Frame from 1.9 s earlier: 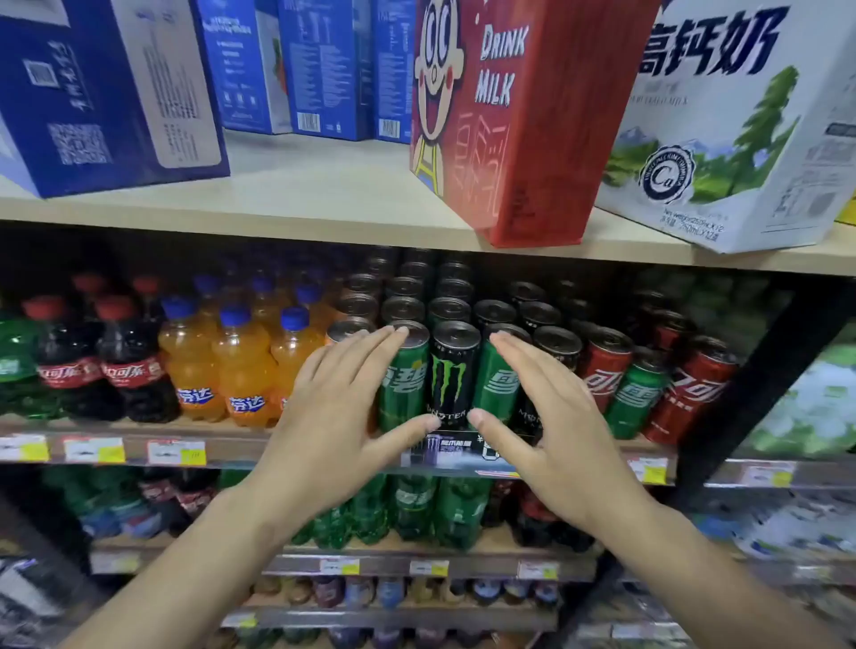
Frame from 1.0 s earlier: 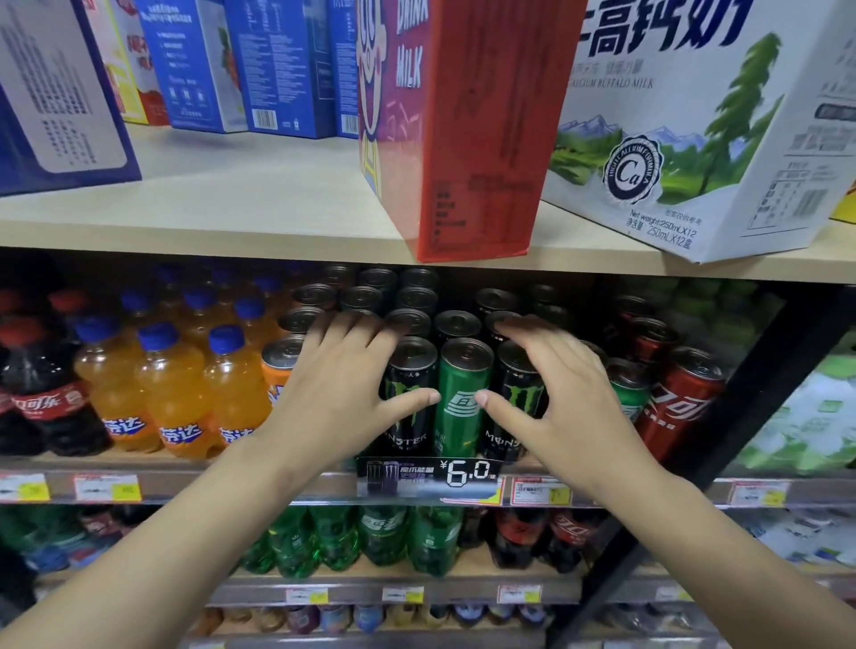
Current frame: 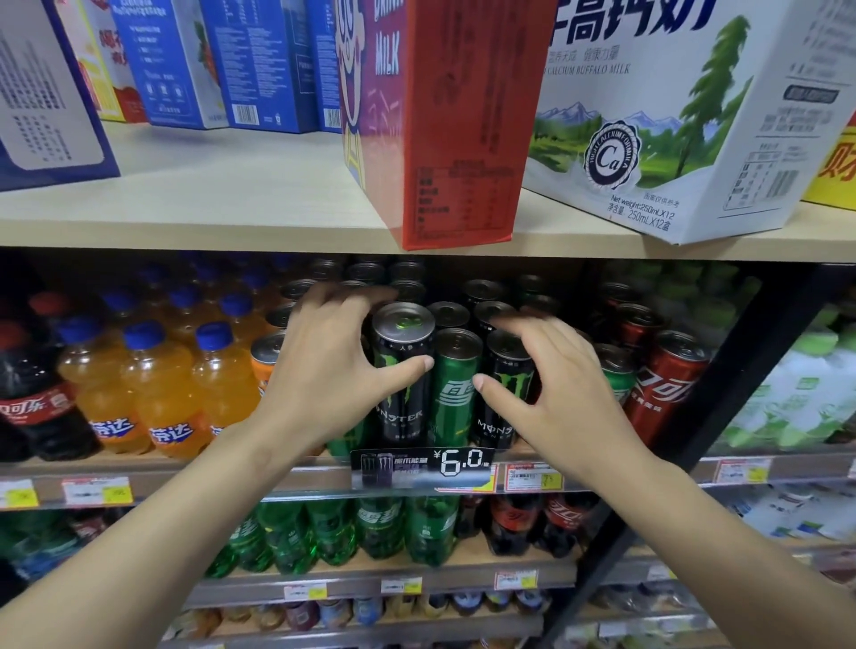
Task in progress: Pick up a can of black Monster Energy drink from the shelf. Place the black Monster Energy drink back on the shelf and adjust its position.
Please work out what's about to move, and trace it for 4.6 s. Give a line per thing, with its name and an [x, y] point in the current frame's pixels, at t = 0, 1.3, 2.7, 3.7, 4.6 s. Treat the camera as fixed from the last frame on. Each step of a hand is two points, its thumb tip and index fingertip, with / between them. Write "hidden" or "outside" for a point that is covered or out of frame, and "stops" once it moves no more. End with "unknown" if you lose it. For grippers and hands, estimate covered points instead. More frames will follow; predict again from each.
black Monster Energy can: [403, 372] [333, 414] [310, 451] [328, 447] [444, 395]
tall green Sprite can: [453, 388] [440, 384] [384, 386] [387, 390] [421, 416]
left hand: [429, 358]/[398, 299] [349, 405]/[336, 313] [327, 450]/[314, 355] [348, 447]/[335, 361] [471, 389]/[455, 316]
right hand: [479, 376]/[490, 322] [423, 368]/[459, 326] [374, 366]/[401, 322] [380, 372]/[412, 315] [605, 321]/[572, 306]

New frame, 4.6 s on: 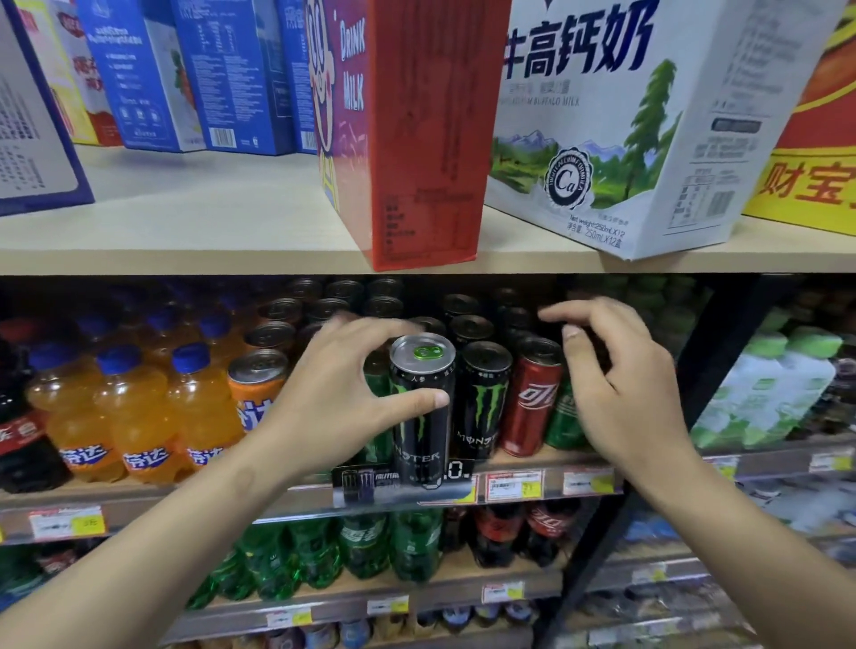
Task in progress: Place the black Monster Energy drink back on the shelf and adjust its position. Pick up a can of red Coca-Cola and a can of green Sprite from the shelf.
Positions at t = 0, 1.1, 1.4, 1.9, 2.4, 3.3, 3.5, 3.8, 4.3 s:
black Monster Energy can: [421, 408] [434, 392] [432, 398] [432, 403] [433, 401] [429, 360] stops
red Coca-Cola can: [531, 397] [531, 397] [531, 397] [531, 397] [531, 397] [531, 397] [549, 390] stops
left hand: [446, 402]/[430, 332] [462, 381]/[447, 328] [446, 359]/[444, 343] [452, 387]/[441, 355] [431, 404]/[419, 376] [579, 379]/[556, 326] [573, 391]/[548, 351] [567, 395]/[545, 351] [566, 400]/[541, 359]
right hand: [571, 332]/[540, 319] [606, 362]/[581, 359] [601, 360]/[580, 349] [599, 369]/[579, 362] [630, 382]/[616, 371] [628, 405]/[634, 351] [602, 396]/[607, 338] [571, 399]/[570, 331] [584, 409]/[560, 353]

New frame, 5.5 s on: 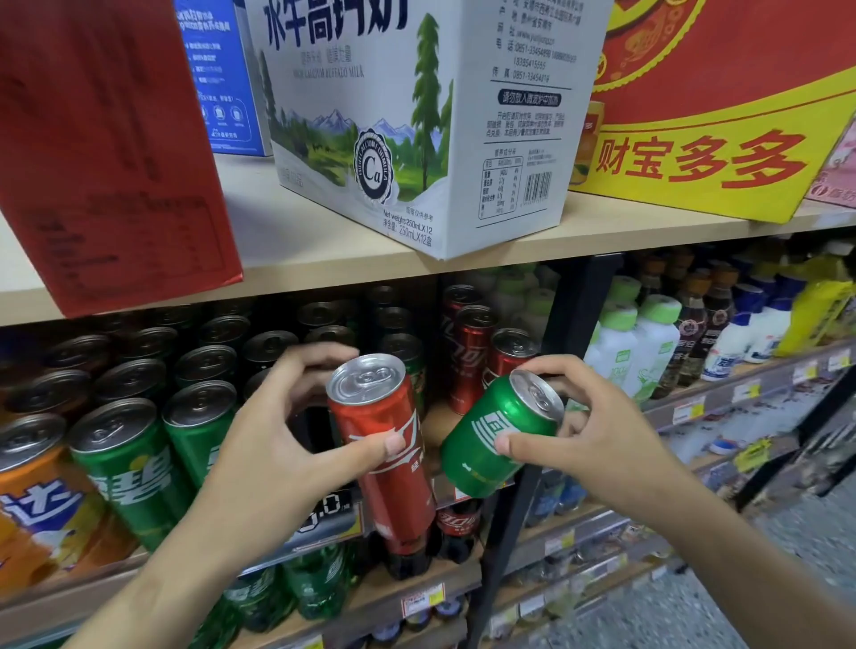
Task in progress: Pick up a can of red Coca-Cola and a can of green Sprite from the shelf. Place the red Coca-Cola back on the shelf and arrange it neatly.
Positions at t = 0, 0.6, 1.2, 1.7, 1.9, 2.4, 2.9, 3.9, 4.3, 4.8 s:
red Coca-Cola can: [385, 448] [348, 462] [357, 455] [359, 453] [363, 455] [394, 432] [467, 384] [465, 395] stops
short green Sprite can: [500, 434] [433, 408] [412, 414] [413, 416] [417, 415] [418, 434] [419, 455] stops
left hand: [400, 456]/[364, 364] [364, 474]/[330, 387] [383, 475]/[341, 386] [387, 470]/[347, 381] [391, 474]/[350, 382] [417, 439]/[374, 359] [493, 378]/[477, 309] [489, 384]/[475, 354] [489, 380]/[471, 357] [487, 383]/[473, 339]
right hand: [503, 450]/[517, 385] [410, 417]/[449, 353] [382, 422]/[416, 362] [382, 425]/[414, 373] [391, 427]/[413, 374] [491, 396]/[490, 361] [605, 409]/[604, 405] [596, 439]/[593, 430] [584, 444]/[581, 441] [579, 452]/[577, 448]

